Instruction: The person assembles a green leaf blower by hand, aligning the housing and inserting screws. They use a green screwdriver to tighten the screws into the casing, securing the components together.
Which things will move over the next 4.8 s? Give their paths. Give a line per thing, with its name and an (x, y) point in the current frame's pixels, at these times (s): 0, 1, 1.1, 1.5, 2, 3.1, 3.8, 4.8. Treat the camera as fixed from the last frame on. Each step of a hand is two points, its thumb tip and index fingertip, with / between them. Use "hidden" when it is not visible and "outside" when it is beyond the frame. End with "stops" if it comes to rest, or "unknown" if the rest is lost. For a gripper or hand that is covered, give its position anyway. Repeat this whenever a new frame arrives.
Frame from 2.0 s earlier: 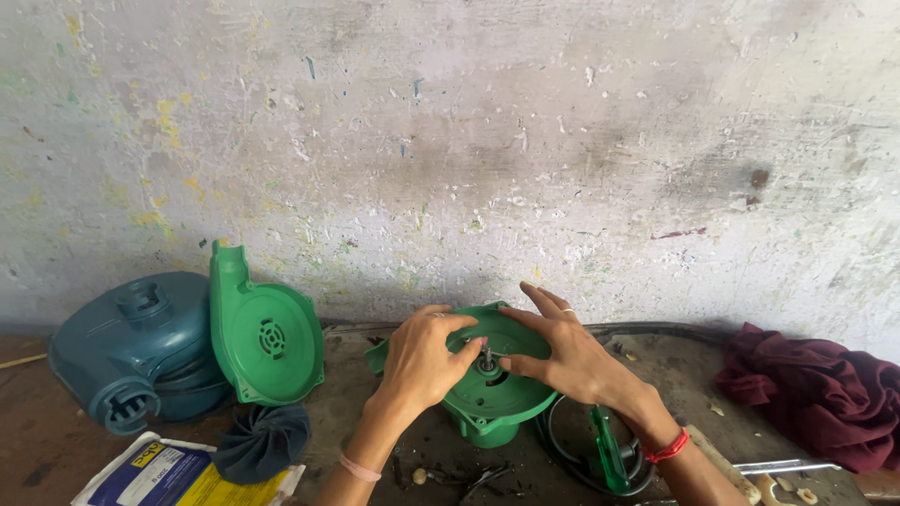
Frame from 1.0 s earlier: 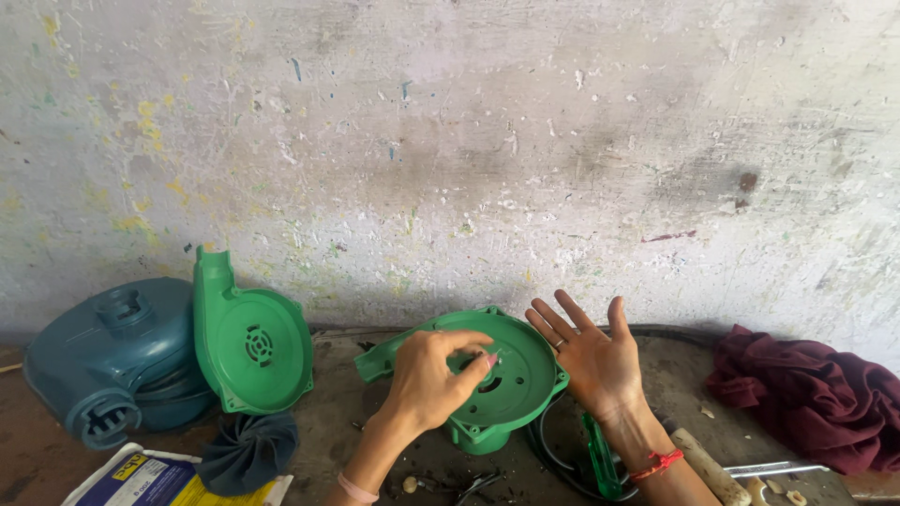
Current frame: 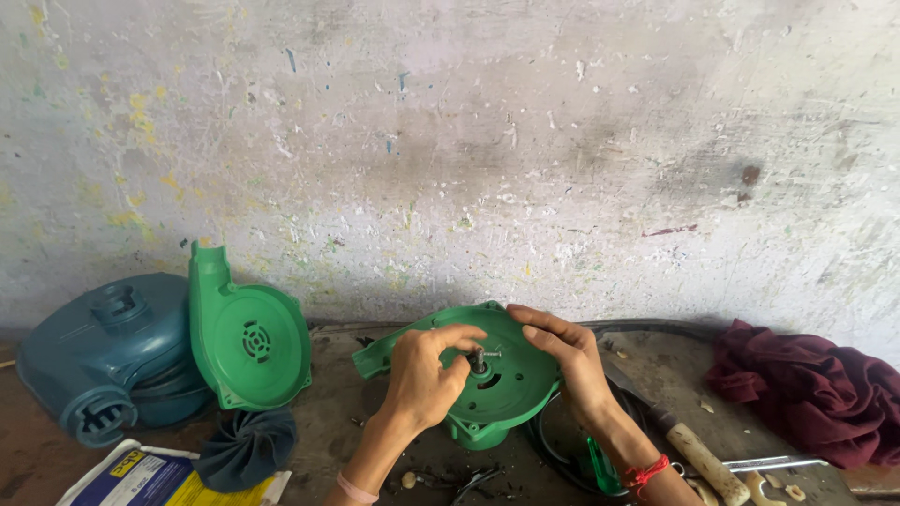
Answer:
left hand: (460, 357)/(480, 334) (475, 327)/(474, 318) (475, 304)/(470, 290) (467, 310)/(460, 259) (481, 306)/(463, 258) (477, 308)/(466, 265) stops
right hand: (530, 332)/(512, 315) (533, 324)/(512, 313) (527, 310)/(511, 296) (479, 306)/(481, 253) (487, 313)/(497, 257) unknown

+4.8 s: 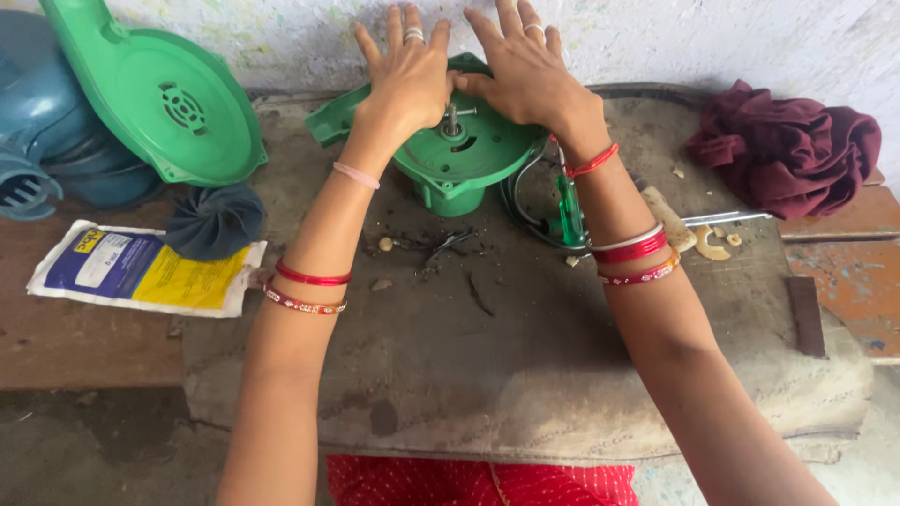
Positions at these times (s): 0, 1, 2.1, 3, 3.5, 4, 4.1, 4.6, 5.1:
long silver screw: (465, 112) (465, 112) (465, 112) (465, 112) (460, 98) (464, 89) stops
left hand: (447, 84)/(439, 20) (454, 85)/(437, 28) (458, 89)/(443, 61) (418, 98)/(409, 77) (430, 115)/(396, 93) (420, 87)/(400, 83) (408, 85)/(395, 91) (416, 80)/(416, 90) (410, 81)/(414, 79)
right hand: (457, 88)/(473, 9) (476, 78)/(483, 13) (485, 89)/(478, 54) (489, 83)/(487, 59) (473, 127)/(468, 117) (457, 88)/(442, 85) (445, 85)/(432, 76) (447, 106)/(435, 99) (440, 105)/(433, 95)

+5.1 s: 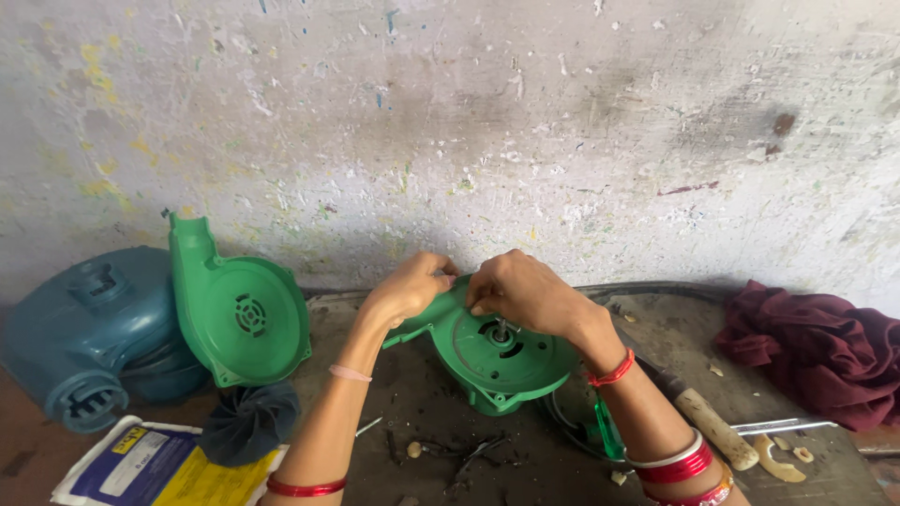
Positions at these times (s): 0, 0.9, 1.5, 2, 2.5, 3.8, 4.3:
long silver screw: (509, 326) (512, 330) (533, 332) (543, 335) (539, 344) stops
left hand: (453, 283)/(456, 278) (467, 297)/(461, 286) (478, 312)/(477, 301) stops
right hand: (478, 311)/(472, 302) (518, 334)/(519, 322) (546, 322)/(540, 315) (558, 328)/(544, 322) (544, 348)/(531, 333) stops

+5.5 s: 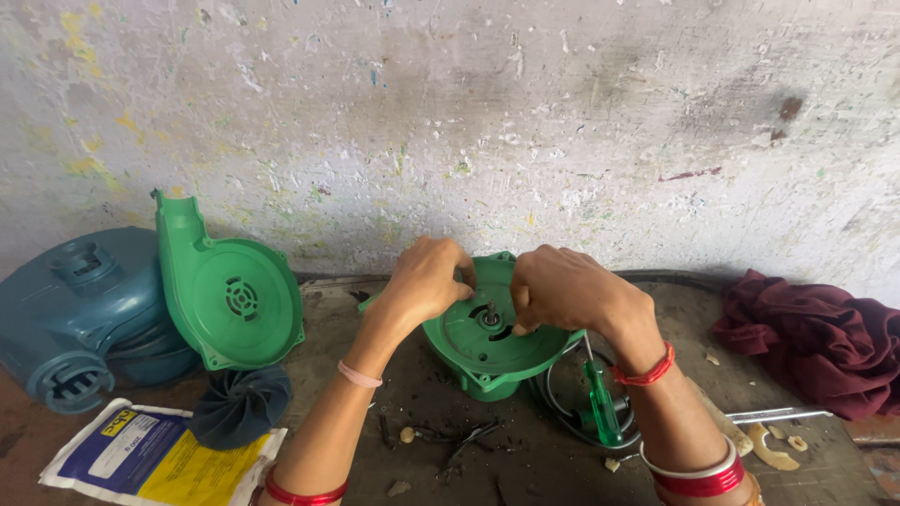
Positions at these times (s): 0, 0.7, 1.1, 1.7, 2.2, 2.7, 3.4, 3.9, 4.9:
left hand: (468, 294)/(471, 279) (468, 295)/(471, 282) (470, 294)/(473, 282) (469, 293)/(472, 282) (469, 295)/(473, 283) (468, 293)/(463, 283) (471, 276)/(461, 273) (469, 292)/(476, 284) (465, 287)/(468, 279)
right hand: (526, 335)/(525, 315) (539, 335)/(530, 319) (537, 335)/(532, 318) (538, 335)/(532, 317) (541, 331)/(526, 319) (532, 334)/(532, 316) (536, 305)/(528, 301) (551, 278)/(533, 285) (588, 331)/(590, 324)

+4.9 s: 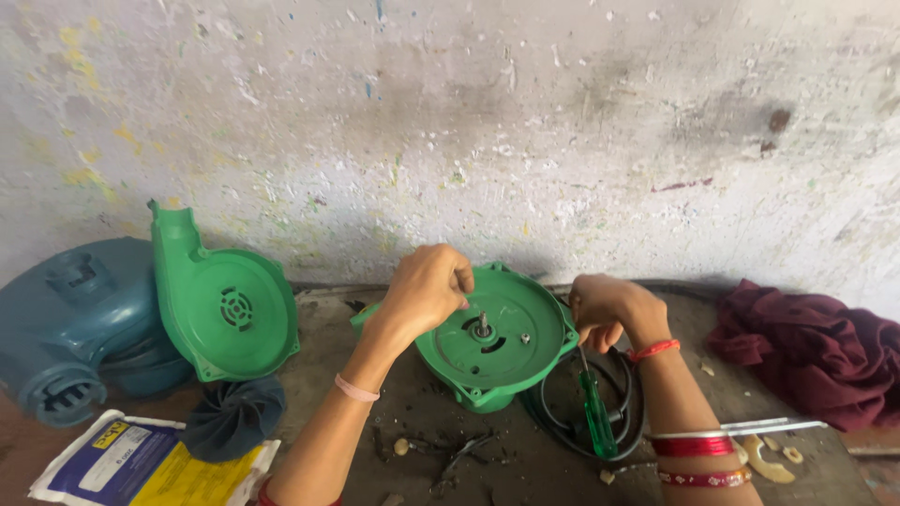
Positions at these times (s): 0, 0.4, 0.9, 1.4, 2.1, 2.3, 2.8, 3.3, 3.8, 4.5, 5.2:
green-handled screwdriver: (589, 391) (597, 354) (618, 212) (457, 208) (459, 223) (462, 222) (465, 226) (455, 226) (447, 226) (452, 229) (455, 225)
left hand: (461, 298)/(464, 290) (459, 295)/(463, 288) (493, 303)/(492, 285) (433, 175)/(440, 170) (474, 192)/(459, 158) (478, 203)/(455, 160) (484, 213)/(464, 182) (460, 217)/(467, 198) (460, 213)/(443, 196) (490, 218)/(472, 204) (480, 211)/(468, 184)
right hand: (584, 341)/(586, 334) (586, 292)/(577, 262) (691, 176)/(687, 166) (505, 252)/(492, 221) (454, 278)/(452, 276) (456, 275)/(455, 275) (457, 282)/(463, 280) (458, 272)/(449, 263) (456, 273)/(458, 263) (449, 278)/(456, 268) (459, 264)/(453, 261)

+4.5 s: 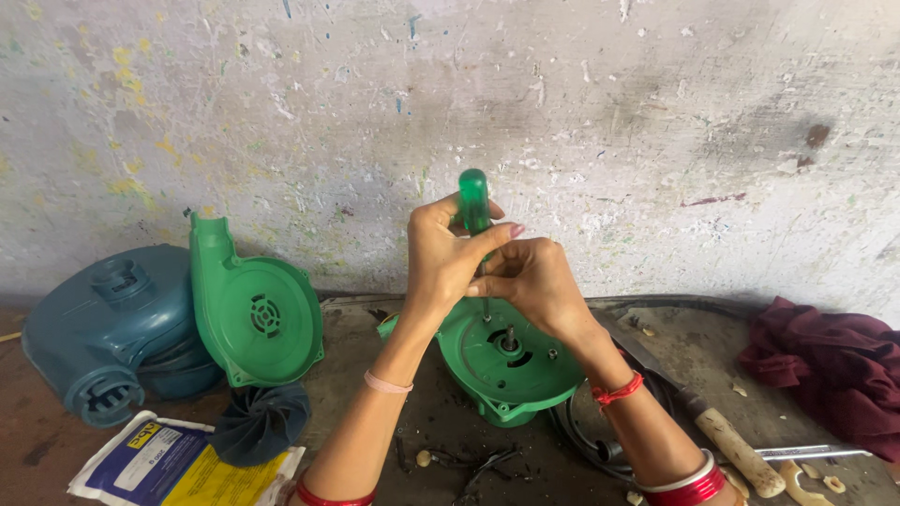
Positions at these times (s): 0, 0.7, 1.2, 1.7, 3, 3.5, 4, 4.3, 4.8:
green-handled screwdriver: (480, 240) (483, 236) (494, 238) (489, 235) (508, 248) (496, 241) (487, 241) stops
left hand: (519, 230)/(500, 215) (509, 222)/(496, 195) (499, 221)/(503, 200) (519, 235)/(501, 227) (514, 250)/(525, 212) (496, 251)/(506, 242) (482, 254)/(493, 248) (481, 251)/(489, 249) (492, 262)/(499, 255)
right hand: (475, 289)/(483, 279) (485, 275)/(479, 271) (486, 275)/(485, 268) (486, 280)/(491, 267) (515, 203)/(499, 156) (483, 200)/(497, 158) (479, 199)/(490, 155) (479, 195)/(472, 150) (474, 206)/(485, 158)

